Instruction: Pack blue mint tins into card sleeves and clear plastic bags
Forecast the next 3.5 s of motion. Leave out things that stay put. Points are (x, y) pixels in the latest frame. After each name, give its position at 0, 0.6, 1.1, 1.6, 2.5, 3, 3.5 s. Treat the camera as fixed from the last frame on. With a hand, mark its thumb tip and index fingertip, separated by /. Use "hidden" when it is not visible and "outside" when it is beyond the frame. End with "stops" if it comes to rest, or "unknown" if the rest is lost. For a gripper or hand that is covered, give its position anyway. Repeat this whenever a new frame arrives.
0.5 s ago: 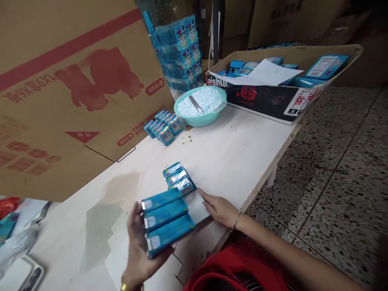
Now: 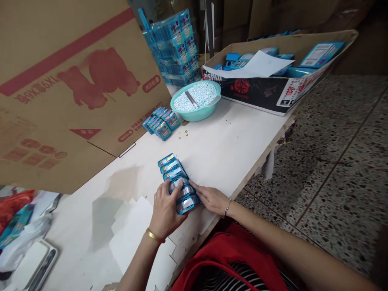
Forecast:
bunch of blue mint tins: (184, 196) (180, 205) stops
blue card tray with mint tins: (178, 184) (174, 195) stops
clear plastic bag: hidden (113, 208) (117, 208) (112, 209) (102, 219) (116, 279) (217, 197)
left hand: (185, 210)/(182, 181) (143, 202)/(140, 196) (118, 218)/(118, 223) (117, 213)/(117, 216) (112, 210)/(110, 219) (137, 247)/(138, 263) (189, 176)/(192, 180)
right hand: (197, 194)/(188, 181) (218, 201)/(213, 191) (220, 211)/(218, 204) (200, 258)/(198, 253) (201, 277)/(198, 270) (169, 251)/(163, 245) (242, 178)/(226, 164)

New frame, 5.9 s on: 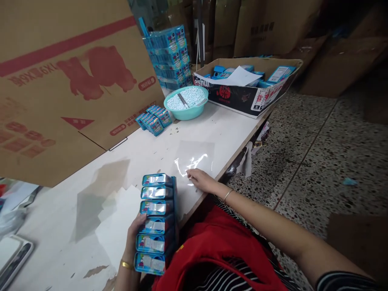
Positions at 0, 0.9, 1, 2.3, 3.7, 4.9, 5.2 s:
bunch of blue mint tins: (153, 243) (171, 217) (172, 215) (176, 213) stops
blue card tray with mint tins: (156, 222) (175, 200) (177, 198) stops
clear plastic bag: (195, 162) (194, 150) (195, 148) (192, 147) (189, 145) (172, 158) (171, 162)
right hand: (191, 179)/(186, 178) (194, 165)/(190, 170) (194, 163)/(191, 168) (199, 159)/(198, 160) (196, 166)/(196, 171) (190, 180)/(191, 184) (187, 185)/(190, 188)

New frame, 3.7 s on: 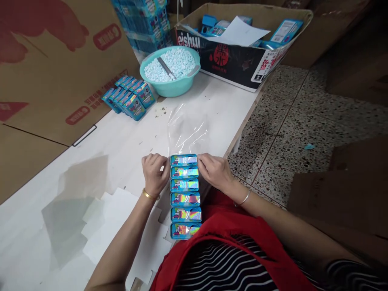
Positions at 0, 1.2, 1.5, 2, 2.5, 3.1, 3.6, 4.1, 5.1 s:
blue card tray with mint tins: (185, 196) (185, 196) (185, 196) (185, 196) (196, 257) (187, 186) (185, 191) (184, 189) (187, 187)
clear plastic bag: (187, 133) (165, 150) (164, 156) (167, 181) (182, 230) (179, 178) (176, 181) (178, 182) (181, 178)
left hand: (167, 161)/(167, 168) (163, 187)/(163, 193) (160, 191)/(161, 197) (168, 213)/(169, 219) (204, 280)/outside (148, 185)/(137, 185) (148, 207)/(150, 216) unknown
right hand: (200, 160)/(199, 164) (190, 175)/(192, 178) (189, 181)/(191, 183) (193, 195)/(197, 197) (217, 228)/(228, 228) (206, 156)/(212, 159) (200, 162)/(206, 161) (205, 162)/(211, 169) (199, 145)/(207, 150)

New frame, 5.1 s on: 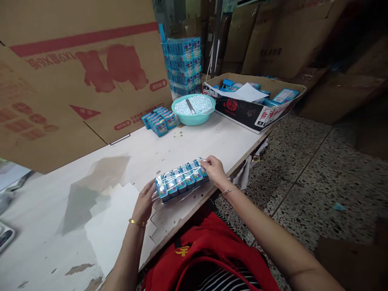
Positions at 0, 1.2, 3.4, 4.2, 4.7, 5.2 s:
white and blue folding card sleeve: (117, 225) (117, 225) hidden (137, 226) (136, 225) (133, 221)
left hand: (157, 183)/(158, 178) (155, 185)/(156, 190) unknown
right hand: (200, 158)/(206, 164) (208, 165)/(213, 171) unknown

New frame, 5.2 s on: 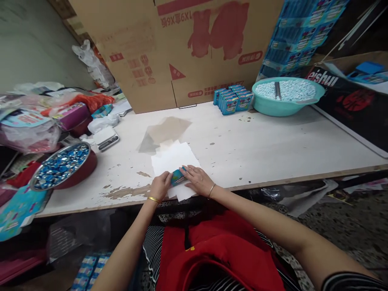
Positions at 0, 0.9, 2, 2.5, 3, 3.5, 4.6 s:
white and blue folding card sleeve: (176, 164) (180, 168) (213, 158) (215, 155) (210, 153) (211, 156) (226, 165)
left hand: (172, 174)/(171, 182) (180, 193)/(184, 189) (210, 179)/(208, 184) (215, 176)/(212, 182) (215, 174)/(219, 167) (210, 187)/(200, 163) (237, 149)/(235, 149)
right hand: (186, 183)/(178, 169) (206, 186)/(198, 186) (229, 181)/(219, 177) (232, 185)/(223, 175) (226, 181)/(219, 172) (219, 179)/(218, 180) (244, 158)/(232, 151)

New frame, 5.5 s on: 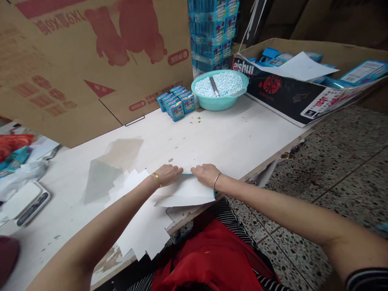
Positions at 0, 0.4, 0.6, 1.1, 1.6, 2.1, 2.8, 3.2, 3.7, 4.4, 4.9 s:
white and blue folding card sleeve: (187, 190) (187, 184) (189, 179) (188, 177) (189, 176) (188, 178) (193, 181) (199, 178) (195, 174) (192, 169) (191, 167)
left hand: (174, 175)/(178, 176) (176, 175)/(180, 171) (183, 198)/(186, 191) (184, 194)/(185, 183) (179, 189)/(181, 187) (180, 191)/(177, 188) (179, 181)/(194, 178) (192, 198)/(190, 202) (200, 197)/(203, 192) (207, 200)/(199, 199) (201, 198)/(195, 200)
right hand: (198, 174)/(194, 173) (202, 167)/(197, 169) (202, 165)/(195, 165) (200, 186)/(194, 181) (198, 187)/(199, 183) (197, 189)/(199, 185) (202, 212)/(196, 193) (207, 200)/(206, 198) (215, 201)/(206, 195) (207, 195)/(205, 195) (204, 190)/(199, 182)

